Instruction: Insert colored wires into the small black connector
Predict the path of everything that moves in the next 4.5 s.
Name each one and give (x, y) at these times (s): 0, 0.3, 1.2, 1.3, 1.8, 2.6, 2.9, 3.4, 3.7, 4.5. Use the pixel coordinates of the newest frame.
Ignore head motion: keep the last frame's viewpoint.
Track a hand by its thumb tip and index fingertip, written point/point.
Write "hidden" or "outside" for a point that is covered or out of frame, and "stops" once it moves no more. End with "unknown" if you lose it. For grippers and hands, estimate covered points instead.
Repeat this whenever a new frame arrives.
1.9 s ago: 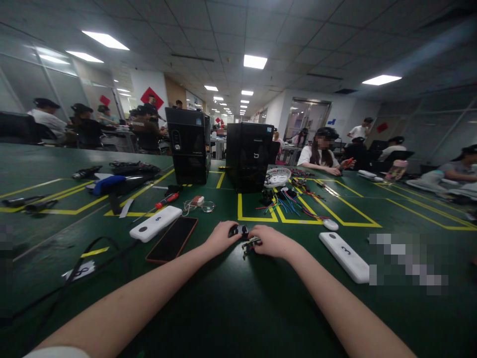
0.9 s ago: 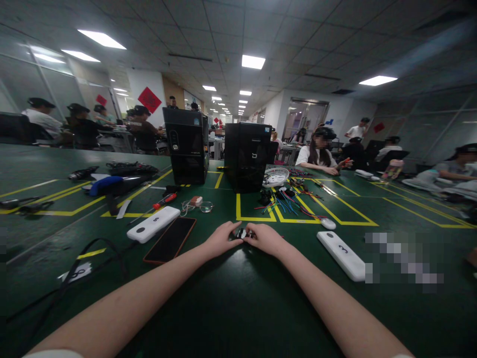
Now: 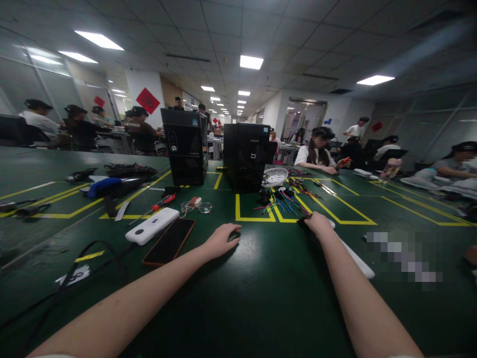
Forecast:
bunch of colored wires: hidden hidden hidden hidden hidden (316, 220) (315, 220) (319, 229) (323, 227) (295, 228)
right hand: (306, 219)/(309, 219) (310, 211)/(309, 211) (304, 215)/(304, 217) (304, 216)/(304, 217) (306, 218)/(303, 220) (317, 217)/(315, 219) (315, 219)/(311, 219) (318, 226)/(309, 222) (324, 220)/(316, 214) (290, 223)/(285, 210)

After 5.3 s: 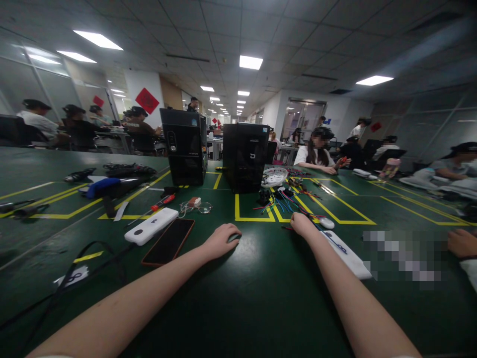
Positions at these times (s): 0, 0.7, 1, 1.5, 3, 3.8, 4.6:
bunch of colored wires: (292, 225) (311, 219) (310, 223) (309, 223) (251, 241) stops
right hand: (291, 221)/(290, 224) (312, 210)/(308, 207) (311, 217)/(307, 215) (312, 217)/(307, 216) (246, 239)/(241, 239) (240, 235)/(236, 230) (247, 233)/(246, 229)

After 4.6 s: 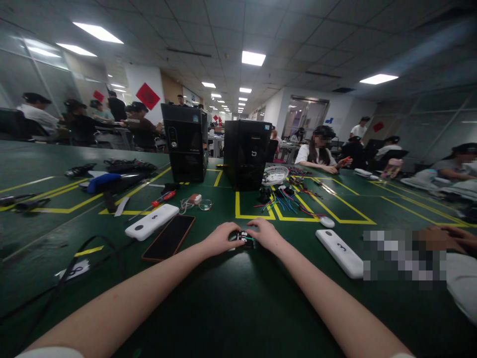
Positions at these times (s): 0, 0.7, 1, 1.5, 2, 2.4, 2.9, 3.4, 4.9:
small black connector: (235, 236) (235, 235) (236, 234) (238, 229) (238, 226) (238, 227) (235, 227) (236, 227) (233, 225)
left hand: (244, 243)/(242, 234) (243, 241)/(243, 234) (244, 241)/(242, 233) (241, 235)/(239, 227) (237, 230)/(237, 223) (238, 232)/(238, 225) (237, 232)/(237, 224) (240, 235)/(239, 226) (236, 229)/(235, 217)
right hand: (248, 230)/(247, 226) (242, 237)/(244, 238) (242, 233)/(241, 233) (250, 220)/(247, 223) (250, 227)/(247, 223) (248, 228)/(248, 229) (243, 233)/(242, 233) (244, 229)/(240, 222) (247, 246)/(245, 241)

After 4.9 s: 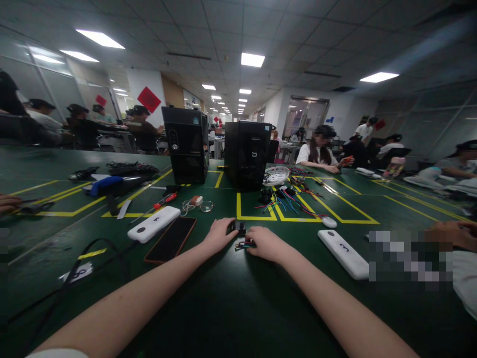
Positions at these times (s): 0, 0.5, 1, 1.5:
bunch of colored wires: (244, 244) (245, 231) (272, 223) (307, 219)
right hand: (248, 248)/(246, 243) (250, 231)/(246, 229) (273, 225)/(280, 226) (305, 219)/(313, 223)

